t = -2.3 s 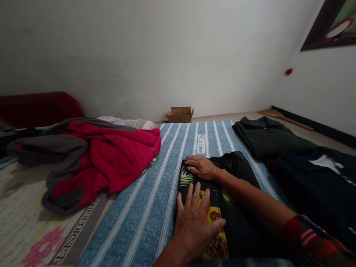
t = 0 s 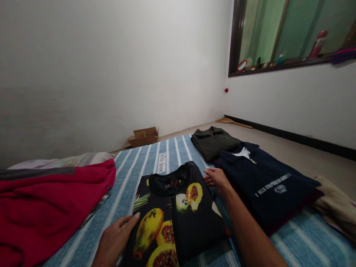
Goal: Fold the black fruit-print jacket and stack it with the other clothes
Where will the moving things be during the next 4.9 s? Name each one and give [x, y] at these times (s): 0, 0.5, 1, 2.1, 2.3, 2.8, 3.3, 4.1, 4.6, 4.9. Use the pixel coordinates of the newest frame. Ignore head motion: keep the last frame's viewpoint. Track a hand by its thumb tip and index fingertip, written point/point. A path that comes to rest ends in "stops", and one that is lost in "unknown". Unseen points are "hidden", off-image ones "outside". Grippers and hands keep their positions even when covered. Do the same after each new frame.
black fruit-print jacket: [175, 211] [177, 215] [179, 222] [181, 218] [181, 217] [187, 217] [182, 215] [177, 212] [180, 213] [180, 213]
left hand: [141, 215]/[136, 221] [144, 212]/[142, 218] [141, 215]/[140, 223] [190, 207]/[179, 193] [190, 207]/[179, 193] unknown
right hand: [203, 171]/[204, 173] [203, 172]/[205, 177] [200, 178]/[202, 178] [199, 179]/[203, 176] [199, 178]/[203, 176] [195, 175]/[199, 177] unknown

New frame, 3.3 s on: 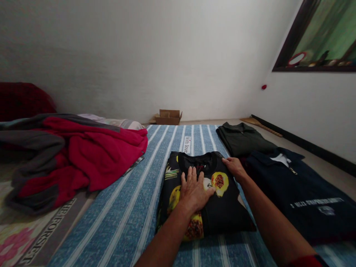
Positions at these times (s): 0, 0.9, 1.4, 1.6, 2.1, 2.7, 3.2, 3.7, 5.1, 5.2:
left hand: [215, 187]/[203, 173] [213, 183]/[201, 170] [214, 184]/[202, 171] [214, 184]/[202, 171] [214, 185]/[203, 172] [214, 184]/[203, 172] [212, 183]/[201, 170] [209, 182]/[199, 166] [206, 198]/[191, 181] [206, 198]/[191, 181]

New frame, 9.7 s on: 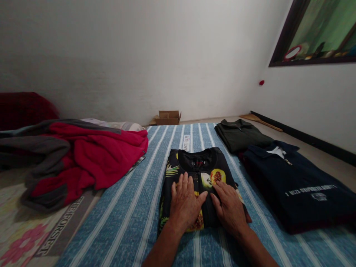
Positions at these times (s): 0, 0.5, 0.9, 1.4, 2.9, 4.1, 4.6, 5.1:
right hand: [214, 196]/[212, 185] [214, 196]/[212, 185] [214, 195]/[213, 186] [214, 194]/[213, 185] [211, 204]/[208, 194] [214, 200]/[211, 194] [200, 175]/[198, 175] [200, 174]/[199, 178]

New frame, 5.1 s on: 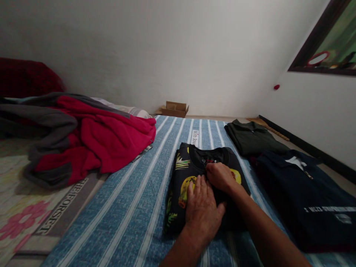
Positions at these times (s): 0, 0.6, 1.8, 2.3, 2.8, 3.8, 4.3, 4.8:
right hand: [210, 172]/[208, 176] [213, 175]/[214, 179] [215, 177]/[215, 178] [214, 175]/[213, 178] [215, 173]/[215, 180] [215, 176]/[210, 171] [213, 176]/[208, 171] [213, 176]/[211, 176]

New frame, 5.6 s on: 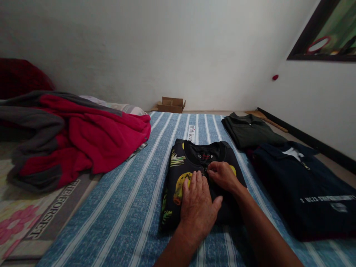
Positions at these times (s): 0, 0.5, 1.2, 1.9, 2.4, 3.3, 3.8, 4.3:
left hand: [220, 196]/[205, 177] [219, 195]/[205, 176] [214, 194]/[202, 175] [211, 193]/[202, 177] [196, 201]/[188, 182] [175, 204]/[169, 190] [171, 197]/[166, 191] [173, 189]/[168, 186]
right hand: [210, 171]/[208, 174] [208, 170]/[207, 174] [208, 169]/[206, 172] [232, 182]/[227, 184] [241, 187]/[240, 180] [239, 185]/[238, 182] [238, 185]/[238, 193] [239, 184]/[240, 194]

